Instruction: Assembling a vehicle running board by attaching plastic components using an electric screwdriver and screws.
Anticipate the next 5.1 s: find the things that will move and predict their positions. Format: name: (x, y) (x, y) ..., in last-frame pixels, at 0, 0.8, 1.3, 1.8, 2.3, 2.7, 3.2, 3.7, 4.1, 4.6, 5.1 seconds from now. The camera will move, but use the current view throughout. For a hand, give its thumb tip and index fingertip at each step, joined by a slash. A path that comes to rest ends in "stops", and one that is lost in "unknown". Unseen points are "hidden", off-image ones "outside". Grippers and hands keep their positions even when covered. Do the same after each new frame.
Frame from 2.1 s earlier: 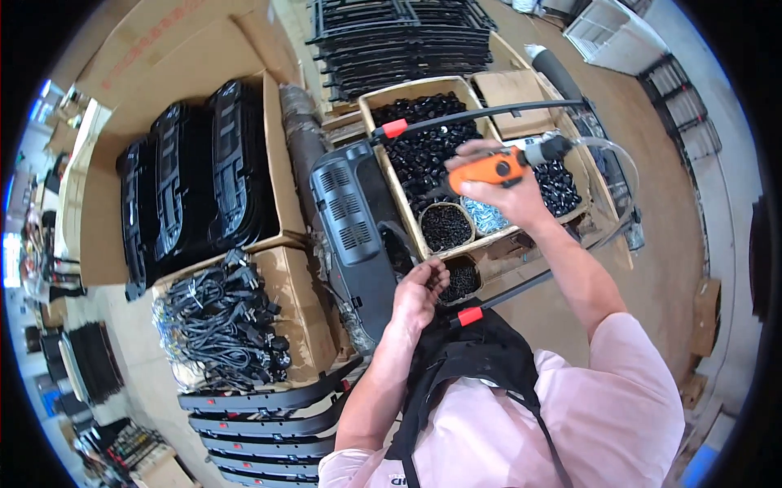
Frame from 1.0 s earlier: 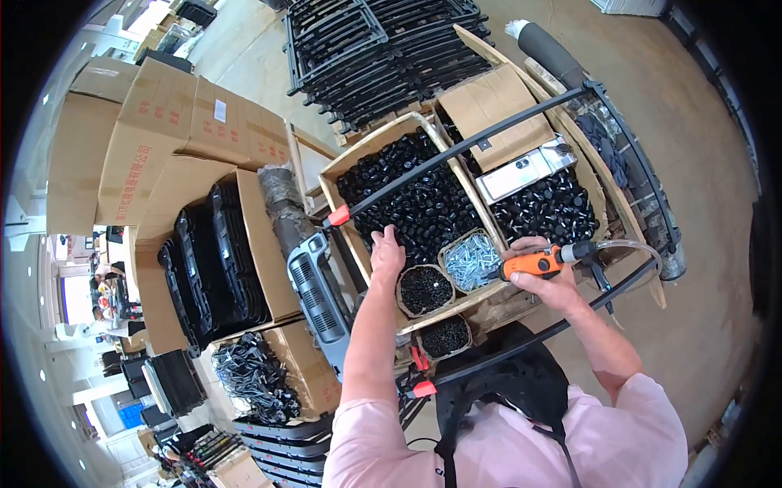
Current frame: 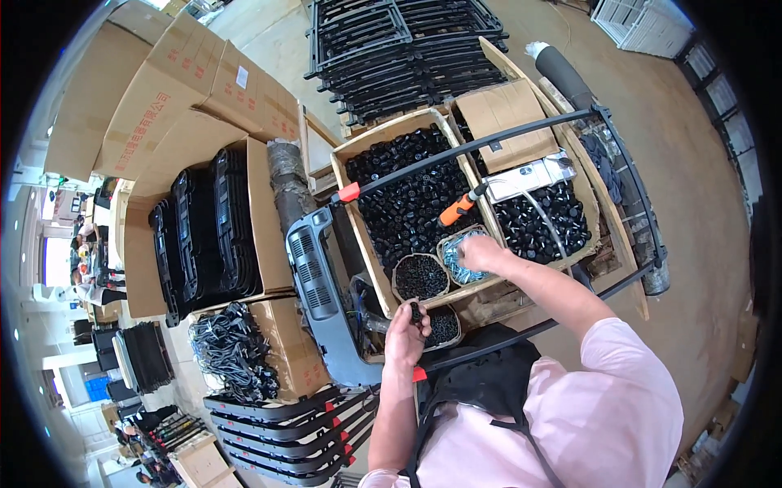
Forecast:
small black plastic part: (415, 314) (416, 311) (413, 312) (406, 324) (386, 338) (330, 344) hidden hidden hidden hidden hidden
left hand: (405, 305)/(415, 301) (409, 309)/(416, 303) (408, 313)/(418, 306) (397, 322)/(408, 318) (379, 333)/(391, 334) (358, 373)/(363, 365) (352, 377)/(355, 363) (347, 350)/(354, 339) (348, 335)/(358, 327) (330, 313)/(346, 305) (346, 331)/(364, 321)
right hand: (462, 260)/(465, 254) (465, 250)/(466, 245) (419, 291)/(416, 293) (403, 319)/(398, 314) (386, 342)/(381, 331) (339, 348)/(331, 337) (337, 345)/(327, 334) (331, 331)/(331, 327) (339, 326)/(341, 321) (332, 308)/(323, 298) (306, 265)/(299, 258)

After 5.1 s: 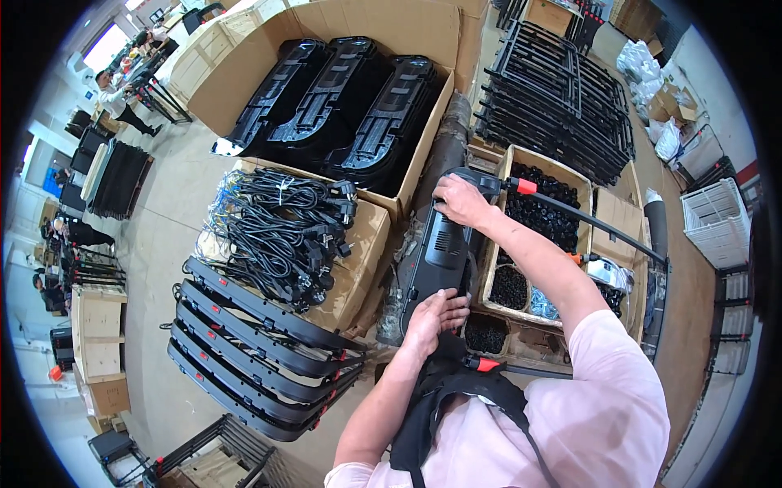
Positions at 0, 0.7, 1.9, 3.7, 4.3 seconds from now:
orange power screwdriver: (578, 259) (578, 259) (578, 259) (578, 259) (549, 245)
left hand: (442, 290)/(455, 292) (471, 291)/(478, 293) (499, 262)/(504, 273) (509, 296)/(514, 295) (503, 290)/(508, 293)
right hand: (439, 207)/(437, 197) (511, 280)/(511, 278) (511, 289)/(507, 284) (555, 280)/(552, 276) (531, 248)/(540, 240)

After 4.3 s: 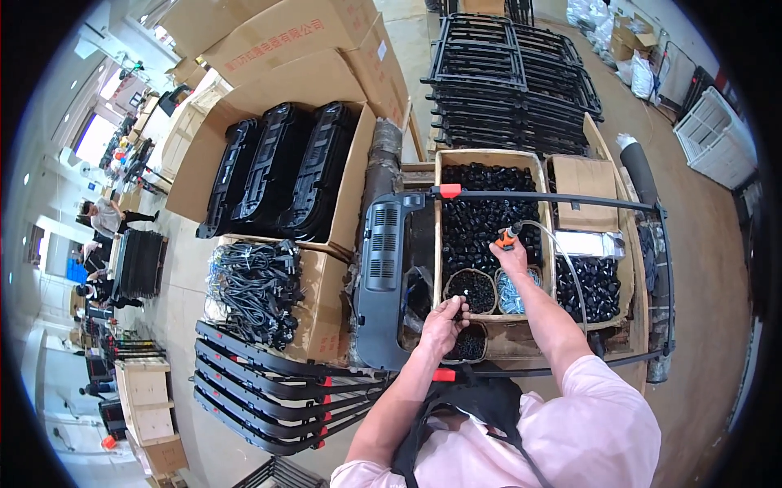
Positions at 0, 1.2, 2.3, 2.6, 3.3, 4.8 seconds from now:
orange power screwdriver: (507, 238) (422, 251) (381, 207) (378, 206) (363, 201) (372, 221)
left hand: (456, 299)/(464, 299) (393, 254)/(403, 252) (395, 261)/(407, 257) (390, 260)/(403, 258) (386, 256)/(398, 251) (415, 279)/(426, 276)
right hand: (493, 246)/(503, 234) (416, 258)/(430, 230) (374, 216)/(381, 194) (372, 217)/(377, 195) (362, 219)/(364, 200) (367, 233)/(371, 211)

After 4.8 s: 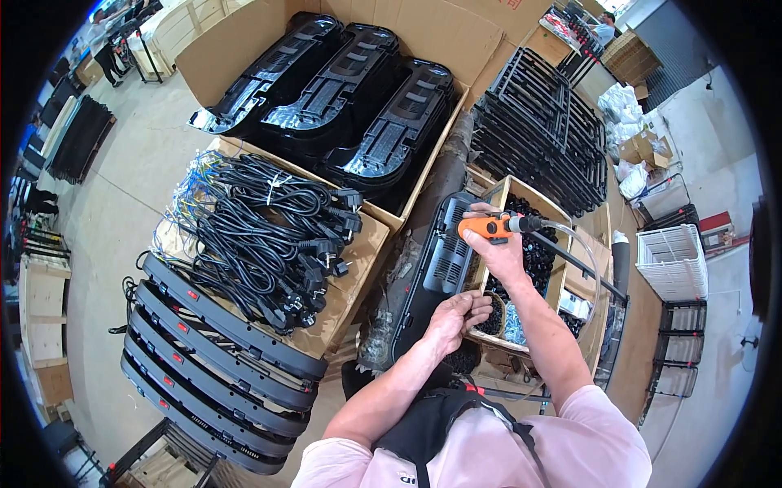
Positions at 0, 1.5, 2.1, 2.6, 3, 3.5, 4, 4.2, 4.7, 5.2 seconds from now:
orange power screwdriver: (489, 228) (509, 309) (495, 323) (464, 315) (453, 317) (480, 339) (473, 345) (466, 346) (443, 348) (520, 357)
left hand: (470, 292)/(479, 292) (424, 301)/(434, 300) (420, 313)/(433, 312) (428, 335)/(440, 336) (417, 337)/(430, 336) (403, 331)/(417, 330) (407, 333)/(419, 326) (411, 332)/(419, 322) (422, 339)/(432, 333) (434, 330)/(448, 326)
right hand: (467, 234)/(474, 211) (487, 316)/(493, 282) (473, 333)/(478, 300) (446, 324)/(449, 293) (433, 327)/(433, 304) (461, 347)/(464, 313) (453, 356)/(456, 323) (446, 355)/(451, 323) (425, 355)/(424, 329) (495, 363)/(505, 333)

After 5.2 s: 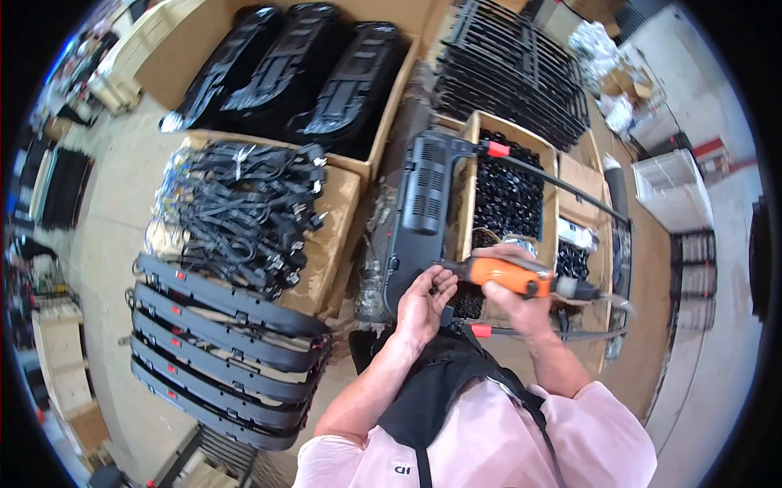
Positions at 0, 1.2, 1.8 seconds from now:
orange power screwdriver: (513, 277) (491, 309) (537, 311)
left hand: (426, 273)/(441, 267) (479, 310)/(458, 316) (500, 328)/(493, 324)
right hand: (488, 289)/(493, 255) (489, 301)/(480, 302) (542, 269)/(536, 262)

